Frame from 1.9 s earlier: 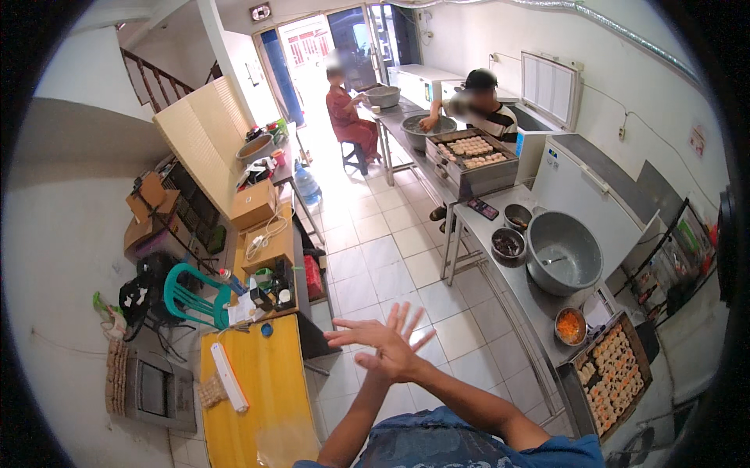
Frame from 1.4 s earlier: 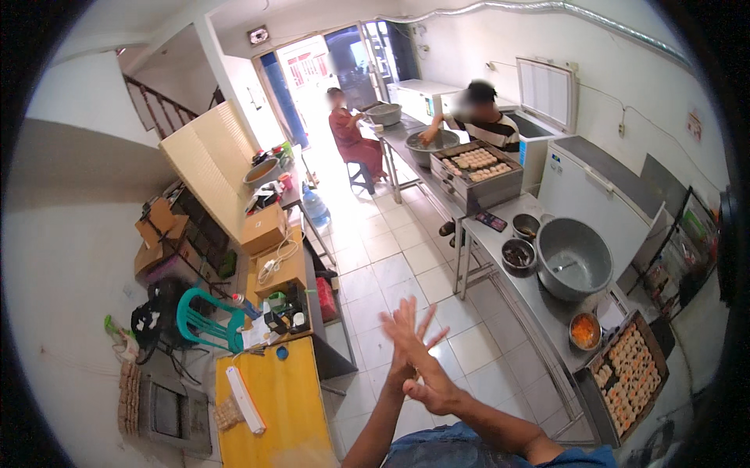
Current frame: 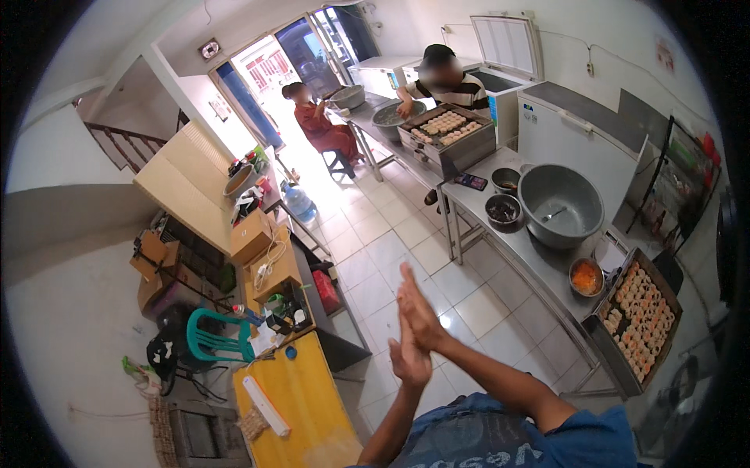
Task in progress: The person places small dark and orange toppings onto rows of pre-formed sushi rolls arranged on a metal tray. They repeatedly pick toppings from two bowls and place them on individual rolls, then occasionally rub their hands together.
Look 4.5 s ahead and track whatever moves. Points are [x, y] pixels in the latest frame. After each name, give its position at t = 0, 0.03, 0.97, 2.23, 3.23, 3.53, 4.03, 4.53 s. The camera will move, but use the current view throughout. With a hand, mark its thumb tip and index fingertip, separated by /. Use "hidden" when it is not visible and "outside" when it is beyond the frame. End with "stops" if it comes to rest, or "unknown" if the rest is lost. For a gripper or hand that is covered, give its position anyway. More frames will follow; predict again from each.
left hand: [381, 339]/[397, 294] [390, 347]/[409, 301] [401, 325]/[409, 298] [416, 332]/[428, 290] [356, 339]/[375, 310] [420, 331]/[404, 303] [372, 333]/[399, 312] [422, 342]/[397, 303]
right hand: [398, 305]/[406, 267] [404, 292]/[413, 257] [416, 262]/[386, 255] [424, 300]/[409, 297] [427, 338]/[432, 324] [410, 322]/[391, 326] [395, 356]/[393, 327] [421, 325]/[398, 336]

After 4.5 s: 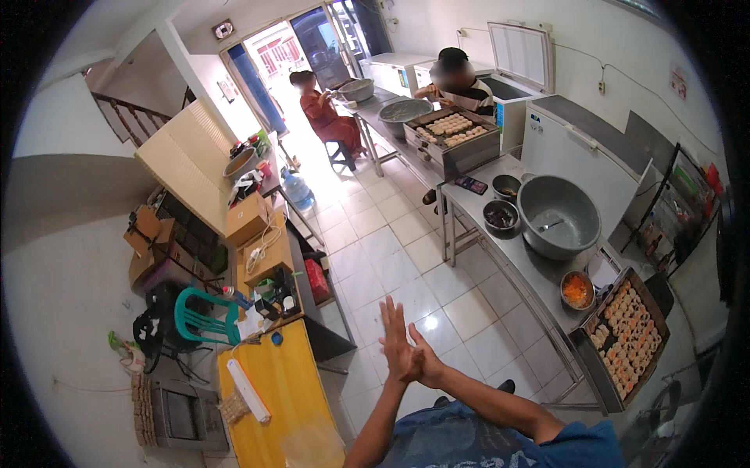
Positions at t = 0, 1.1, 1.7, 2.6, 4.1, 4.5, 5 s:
left hand: [412, 339]/[391, 299] [444, 289]/[433, 263] [523, 241]/[510, 224] [412, 205]/[409, 204] [365, 243]/[364, 251] [370, 237]/[368, 243] [421, 236]/[421, 236]
right hand: [412, 322]/[388, 332] [485, 322]/[464, 286] [527, 236]/[501, 241] [403, 209]/[397, 220] [449, 181]/[455, 186] [446, 205]/[448, 208] [519, 265]/[520, 272]

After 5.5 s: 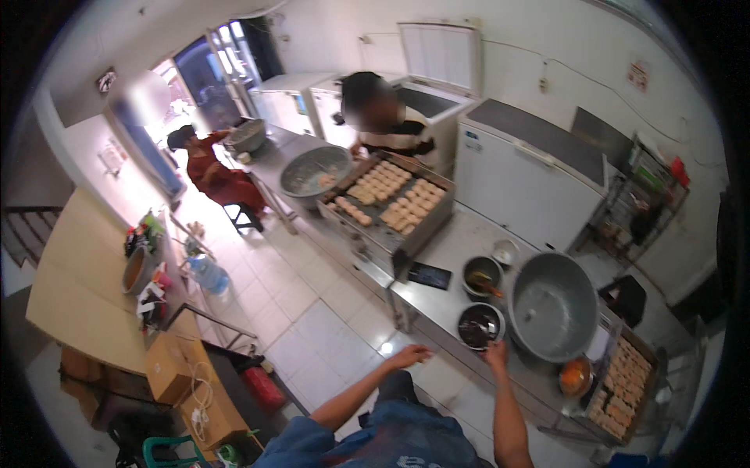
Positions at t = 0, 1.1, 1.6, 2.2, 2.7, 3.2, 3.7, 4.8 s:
small metal bowl of dark topping: [480, 326] [655, 355] [654, 383] [660, 387] [638, 389] [627, 396] [634, 392] [629, 398]
left hand: [429, 356]/[432, 352] [606, 342]/[624, 351] [607, 374]/[621, 368] [621, 383]/[628, 374] [600, 389]/[609, 376] [590, 401]/[598, 383] [597, 396]/[605, 379] [590, 407]/[599, 387]
right hand: [489, 340]/[490, 340] [645, 404]/[644, 383] [635, 415]/[632, 406] [629, 421]/[628, 412] [631, 409]/[626, 402] [607, 411]/[613, 395] [613, 399]/[612, 392] [617, 402]/[614, 399]

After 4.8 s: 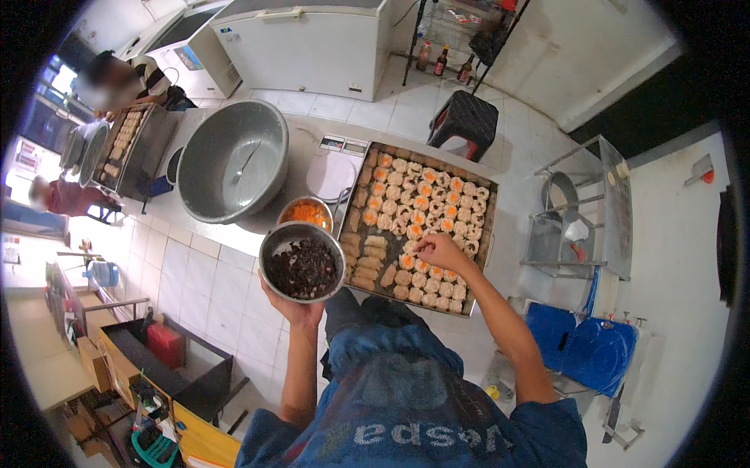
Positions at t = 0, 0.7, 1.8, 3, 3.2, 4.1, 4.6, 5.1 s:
small metal bowl of dark topping: [302, 262] [311, 259] [309, 266] [320, 257] [319, 258] [373, 275] stops
left hand: [259, 274]/[282, 243] [267, 269]/[294, 239] [266, 276]/[288, 248] [275, 266]/[301, 237] [275, 267]/[301, 238] [328, 266]/[361, 255] [334, 262]/[364, 254] [330, 256]/[364, 245]
right hand: [423, 254]/[418, 250] [421, 288]/[409, 273] [417, 256]/[421, 252] [421, 298]/[424, 283] [425, 293]/[428, 280] [392, 299]/[380, 272] [375, 264]/[377, 251] [386, 263]/[384, 255]

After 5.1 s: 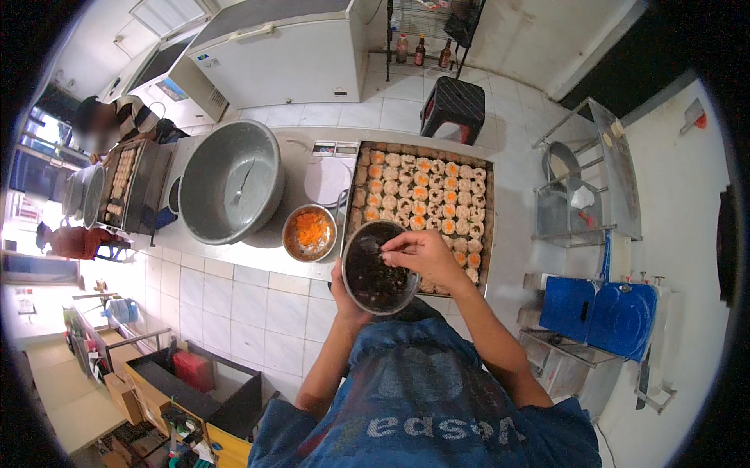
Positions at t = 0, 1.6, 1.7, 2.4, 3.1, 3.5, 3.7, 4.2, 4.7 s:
small metal bowl of dark topping: [380, 268] [344, 273] [346, 274] [386, 271] [352, 273] [351, 275] [356, 275] [368, 275] [384, 275]
left hand: [335, 258]/[366, 243] [296, 275]/[324, 254] [298, 275]/[326, 255] [338, 262]/[370, 247] [305, 273]/[337, 253] [305, 276]/[336, 256] [309, 275]/[340, 255] [321, 270]/[352, 253] [336, 267]/[368, 253]
right hand: [389, 257]/[387, 249] [450, 275]/[447, 273] [451, 276]/[448, 273] [398, 290]/[396, 279] [448, 271]/[447, 268] [464, 273]/[460, 271] [467, 272]/[461, 269] [466, 266]/[463, 261] [387, 288]/[382, 277]

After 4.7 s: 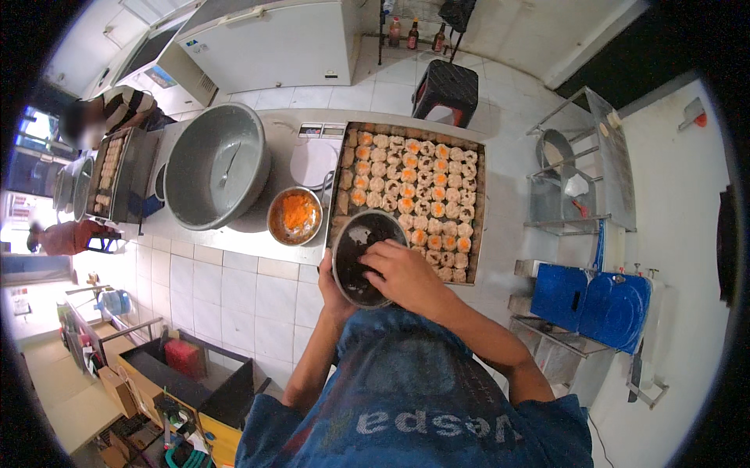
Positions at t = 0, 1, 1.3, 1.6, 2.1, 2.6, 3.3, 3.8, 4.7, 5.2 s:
small metal bowl of dark topping: [369, 259] [331, 255] [322, 260] [327, 259] [352, 262] [303, 309] [186, 367] [157, 293] [169, 155] [141, 163]
left hand: [320, 251]/[353, 236] [287, 258]/[316, 236] [282, 265]/[309, 242] [287, 262]/[315, 239] [307, 255]/[341, 239] [282, 289]/[316, 277] [189, 356]/[199, 340] [166, 290]/[186, 278] [186, 344]/[191, 347] [107, 250]/[103, 242]
right hand: [371, 273]/[367, 261] [464, 258]/[462, 256] [469, 256]/[463, 253] [467, 253]/[463, 249] [451, 254]/[451, 245] [342, 318]/[339, 300] [218, 343]/[222, 333] [202, 280]/[204, 283] [180, 160]/[184, 160] [142, 223]/[144, 226]

